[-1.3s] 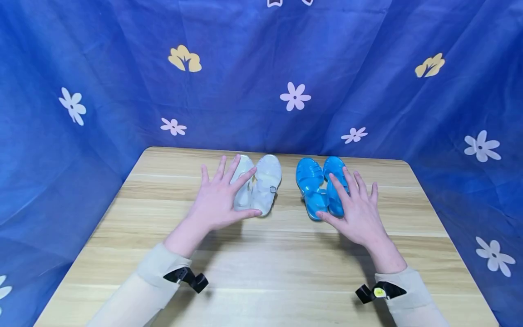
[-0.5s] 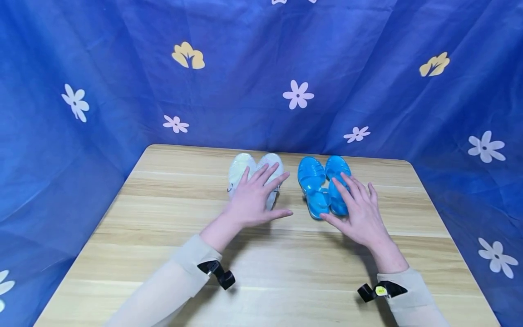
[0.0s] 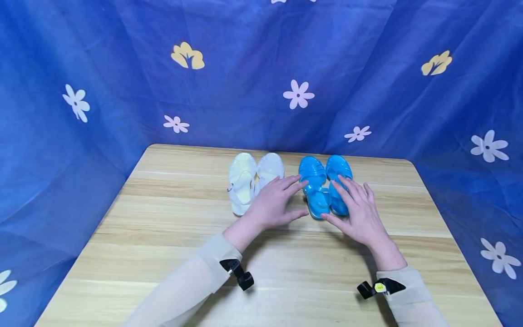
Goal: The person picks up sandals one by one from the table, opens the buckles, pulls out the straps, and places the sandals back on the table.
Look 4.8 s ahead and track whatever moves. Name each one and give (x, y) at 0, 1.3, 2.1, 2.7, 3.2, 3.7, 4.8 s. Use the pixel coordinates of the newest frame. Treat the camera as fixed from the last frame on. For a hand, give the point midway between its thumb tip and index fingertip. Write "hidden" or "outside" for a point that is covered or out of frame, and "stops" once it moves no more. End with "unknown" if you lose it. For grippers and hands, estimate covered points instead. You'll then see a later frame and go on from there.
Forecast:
blue jelly sandal: (315, 187) (316, 187) (313, 195) (312, 205) (311, 209) stops
left hand: (294, 197) (300, 199) (293, 206) (290, 220) (289, 224) (290, 226) (283, 215)
right hand: (315, 200) (314, 203) (311, 214) (309, 227) (308, 231) (309, 233) (294, 228)

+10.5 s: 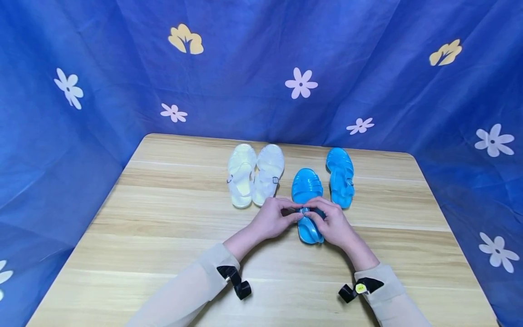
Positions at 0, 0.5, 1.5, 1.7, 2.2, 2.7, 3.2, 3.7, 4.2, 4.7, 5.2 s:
right hand: (290, 211) (292, 210) (292, 209) (290, 209) (289, 213) (291, 212) (294, 213) (298, 210) (292, 211) (302, 207) (306, 203)

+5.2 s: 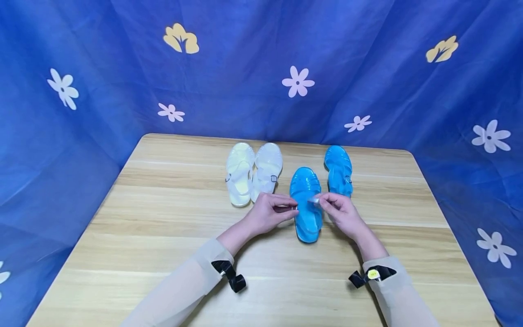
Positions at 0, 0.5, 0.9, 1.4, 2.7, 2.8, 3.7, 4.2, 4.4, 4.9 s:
blue jelly sandal: (306, 204) (307, 204) (307, 204) (307, 199) (306, 179) stops
left hand: (284, 209) (280, 213) (284, 219) (286, 210) (285, 186) (285, 186) (292, 191) (310, 191) (317, 191) (329, 194)
right hand: (304, 202) (307, 206) (305, 223) (307, 215) (305, 191) (305, 190) (318, 200) (328, 199) (332, 196) (334, 187)

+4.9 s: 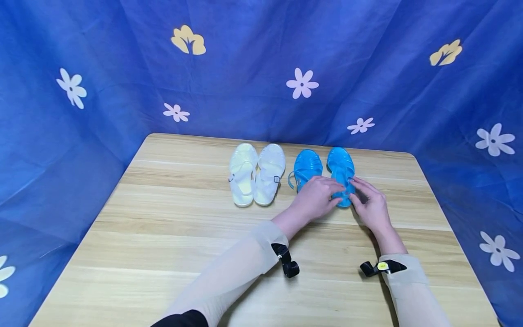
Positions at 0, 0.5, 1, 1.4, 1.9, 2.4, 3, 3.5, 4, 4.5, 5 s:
blue jelly sandal: (342, 177) (342, 178) (342, 182) (343, 189) (344, 197) stops
left hand: (332, 195) (334, 195) (335, 202) (339, 213) (339, 222) (337, 222) (337, 200) (343, 205) stops
right hand: (337, 188) (339, 188) (340, 194) (342, 203) (343, 212) (344, 212) (345, 209) stops

